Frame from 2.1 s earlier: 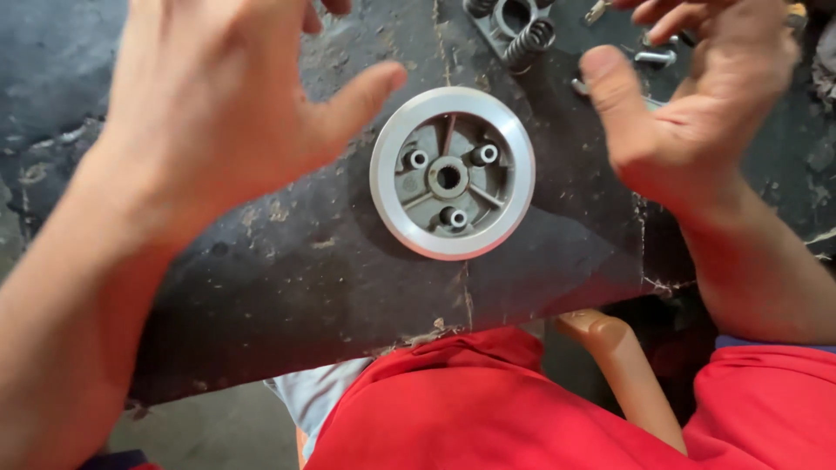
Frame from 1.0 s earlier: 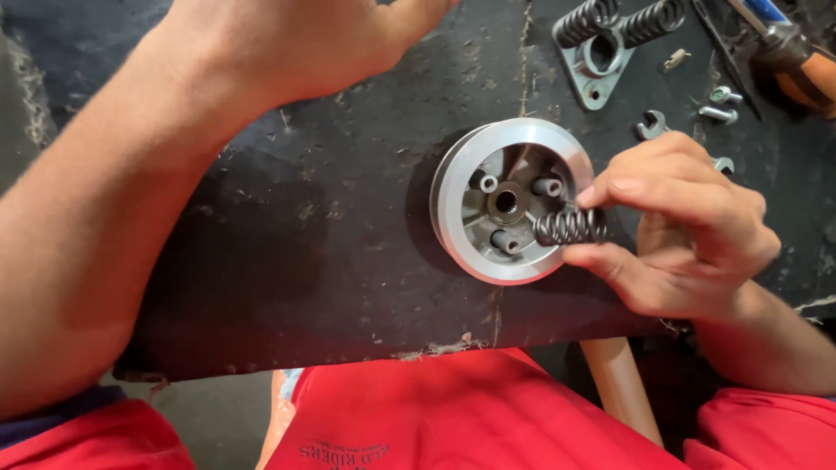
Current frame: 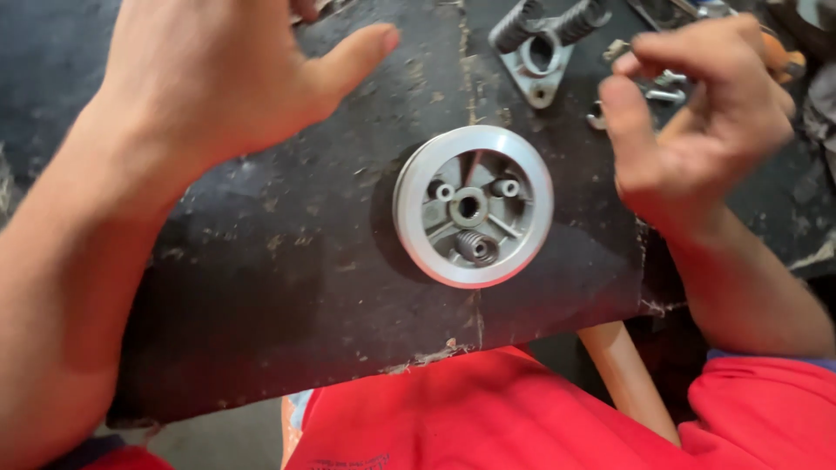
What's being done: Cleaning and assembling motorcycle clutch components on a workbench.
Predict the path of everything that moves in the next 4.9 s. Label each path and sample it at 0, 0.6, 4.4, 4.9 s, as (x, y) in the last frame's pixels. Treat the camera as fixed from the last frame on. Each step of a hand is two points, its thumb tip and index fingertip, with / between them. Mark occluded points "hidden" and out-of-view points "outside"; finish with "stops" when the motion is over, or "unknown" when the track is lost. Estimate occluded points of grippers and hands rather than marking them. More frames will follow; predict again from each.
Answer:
black coil spring: (579, 21) (569, 122) (489, 191) (489, 191)
black coil spring: (516, 25) (516, 25) (509, 177) (428, 192)
left hand: (367, 52)/(300, 19) (362, 65)/(303, 22) (357, 75)/(299, 32) unknown
right hand: (619, 96)/(644, 57) (550, 150)/(592, 87) (504, 202)/(512, 144) (434, 215)/(441, 182)

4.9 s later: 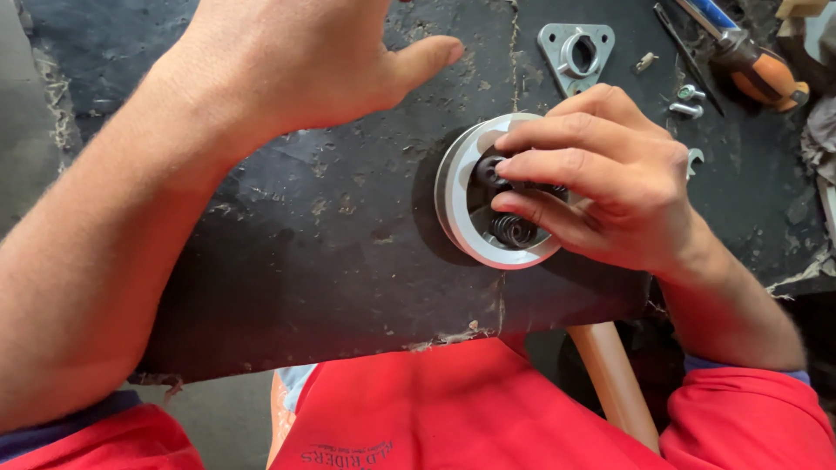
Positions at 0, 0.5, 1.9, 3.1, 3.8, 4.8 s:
triangular metal lifter plate: (577, 55) (577, 55) (588, 67) (667, 180) (645, 173) (572, 194)
right hand: (494, 194)/(511, 160) (600, 105)/(636, 25) (573, 113)/(629, 28) (631, 258)/(725, 112) (601, 249)/(716, 84) (582, 217)/(607, 125)

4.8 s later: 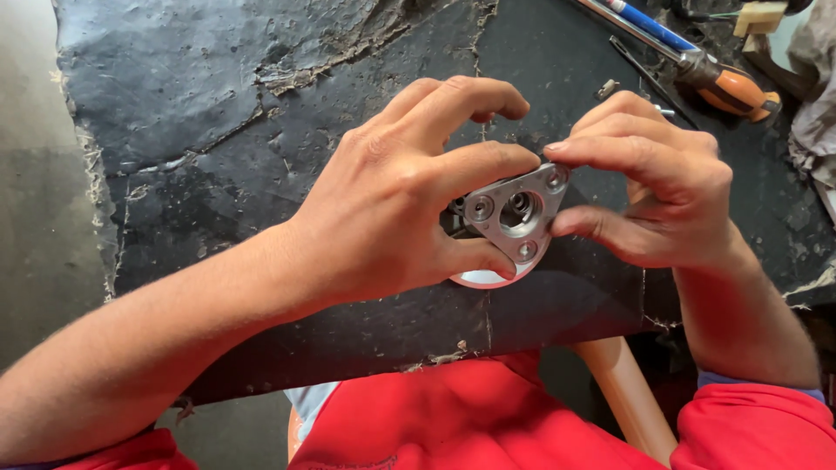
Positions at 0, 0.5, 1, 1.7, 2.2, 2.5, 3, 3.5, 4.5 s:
triangular metal lifter plate: (519, 213) (517, 210) (507, 215) (497, 222) (496, 224) (498, 223) (497, 225) (500, 224) (503, 237)
left hand: (498, 260)/(528, 169) (502, 252)/(530, 167) (486, 260)/(511, 170) (479, 269)/(492, 183) (482, 271)/(488, 188) (479, 268)/(493, 186) (480, 277)/(487, 175) (474, 257)/(466, 188) (461, 252)/(462, 208)
right hand: (548, 233)/(559, 149) (544, 222)/(558, 154) (543, 213)/(549, 169) (538, 224)/(537, 186) (540, 223)/(535, 188) (539, 241)/(538, 181) (498, 277)/(519, 178) (492, 276)/(514, 189) (503, 272)/(521, 197)

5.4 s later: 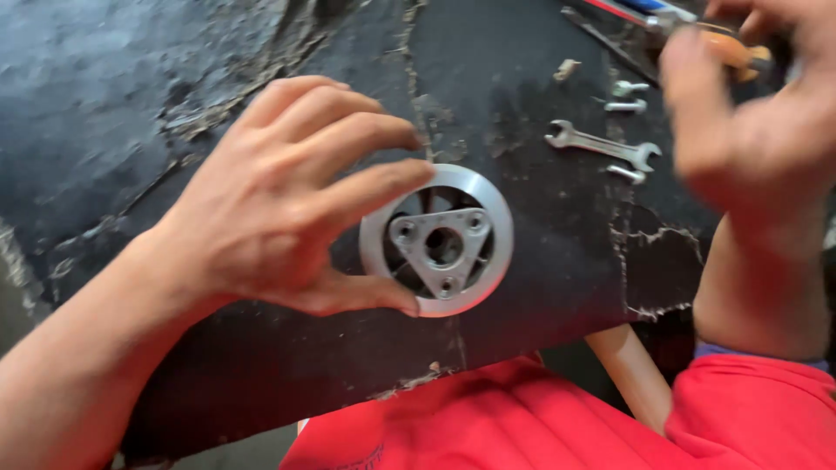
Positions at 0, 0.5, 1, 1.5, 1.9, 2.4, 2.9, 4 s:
short silver bolt: (630, 89) (630, 89) (607, 110) (487, 204) (482, 207) (479, 200) (485, 209) (487, 214)
left hand: (408, 306)/(423, 175) (398, 206)/(373, 103) (382, 189)/(344, 104) (382, 193)/(342, 113) (381, 191)/(345, 108) (381, 192)/(345, 108) (384, 194)/(346, 108) (455, 292)/(449, 200)
right hand: (644, 104)/(666, 48) (648, 74)/(638, 48) (603, 102)/(598, 80) (484, 207)/(498, 186) (487, 206)/(490, 193) (504, 213)/(477, 195) (493, 212)/(488, 199) (480, 218)/(498, 201)

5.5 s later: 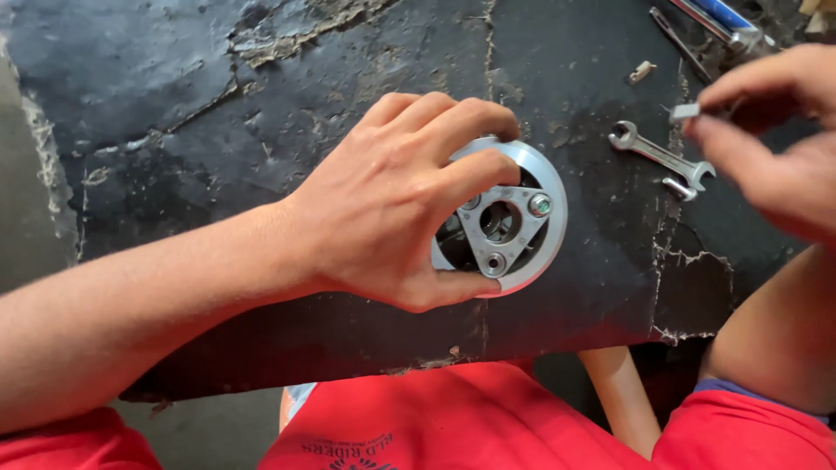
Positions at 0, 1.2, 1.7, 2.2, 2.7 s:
short silver bolt: (686, 112) (492, 268) (493, 265) (493, 267) (521, 271)
left hand: (485, 281)/(506, 178) (488, 284)/(490, 185) (479, 285)/(487, 181) (467, 303)/(534, 140) (476, 312)/(551, 128)
right hand: (696, 125)/(709, 104) (511, 274)/(499, 265) (489, 274)/(506, 247) (482, 282)/(504, 263) (800, 141)/(817, 120)

